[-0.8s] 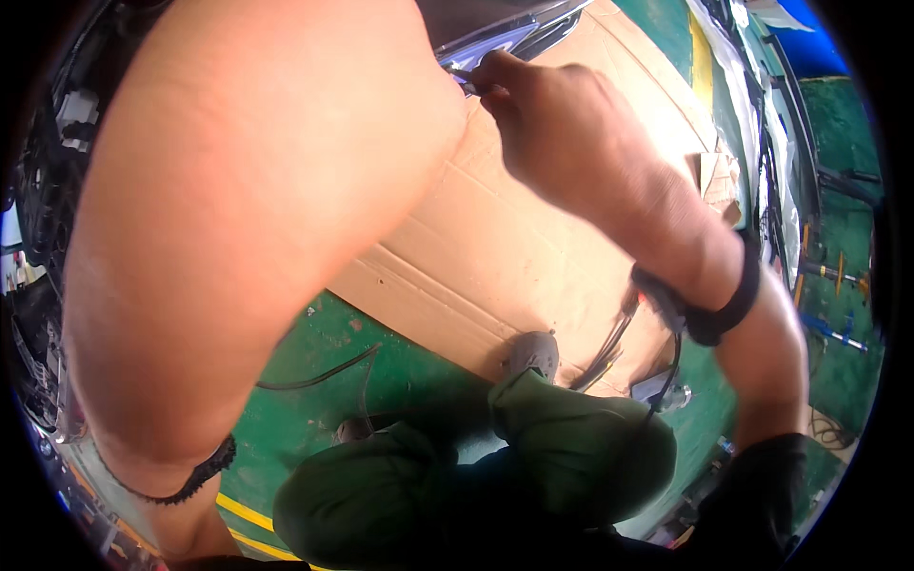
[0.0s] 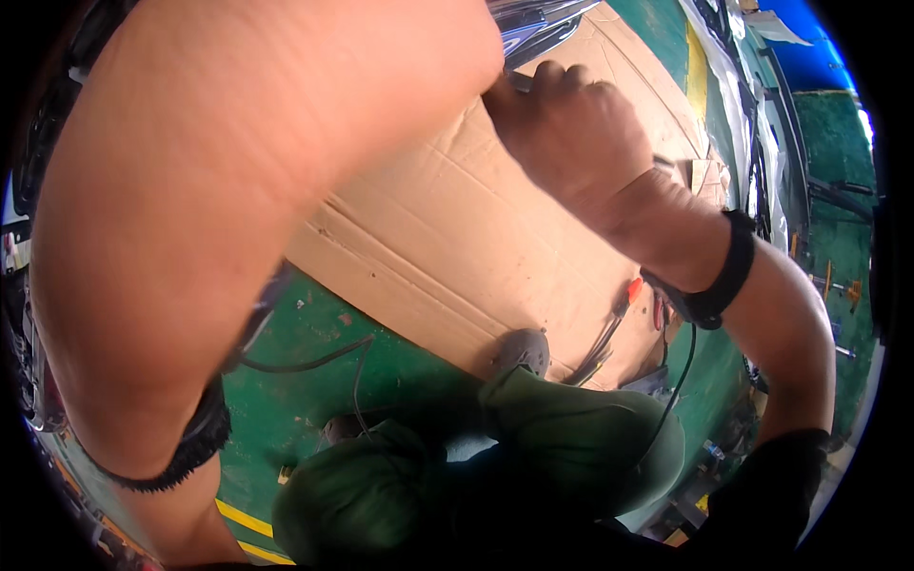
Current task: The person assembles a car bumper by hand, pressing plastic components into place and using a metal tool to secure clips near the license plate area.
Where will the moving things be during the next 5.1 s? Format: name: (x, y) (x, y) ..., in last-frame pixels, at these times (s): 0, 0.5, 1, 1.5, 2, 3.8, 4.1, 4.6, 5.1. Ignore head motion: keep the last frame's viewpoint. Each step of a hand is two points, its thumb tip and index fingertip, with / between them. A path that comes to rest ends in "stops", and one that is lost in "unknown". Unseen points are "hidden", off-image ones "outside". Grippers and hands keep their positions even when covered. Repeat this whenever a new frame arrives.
slim metal clip remover: (523, 84) (503, 33) (500, 35) (520, 47) (475, 194) hidden hidden hidden (704, 264)
wide forked metal pry tool: (594, 355) (594, 355) (594, 355) (594, 355) (594, 355) (594, 355) (669, 244) (514, 168) (349, 175)
left hand: (404, 55)/(380, 45) (411, 86)/(388, 77) (395, 92)/(368, 85) (402, 105)/(373, 99) (419, 86)/(386, 84) (701, 111)/(689, 77) (671, 66)/(640, 29) (632, 43)/(597, 8) unknown
right hand: (522, 98)/(515, 69) (527, 67)/(499, 53) (522, 54)/(494, 40) (523, 70)/(499, 51) (530, 204)/(518, 199) (691, 320)/(690, 315) (664, 247)/(660, 236) (634, 147)/(617, 149) (686, 175)/(651, 153)

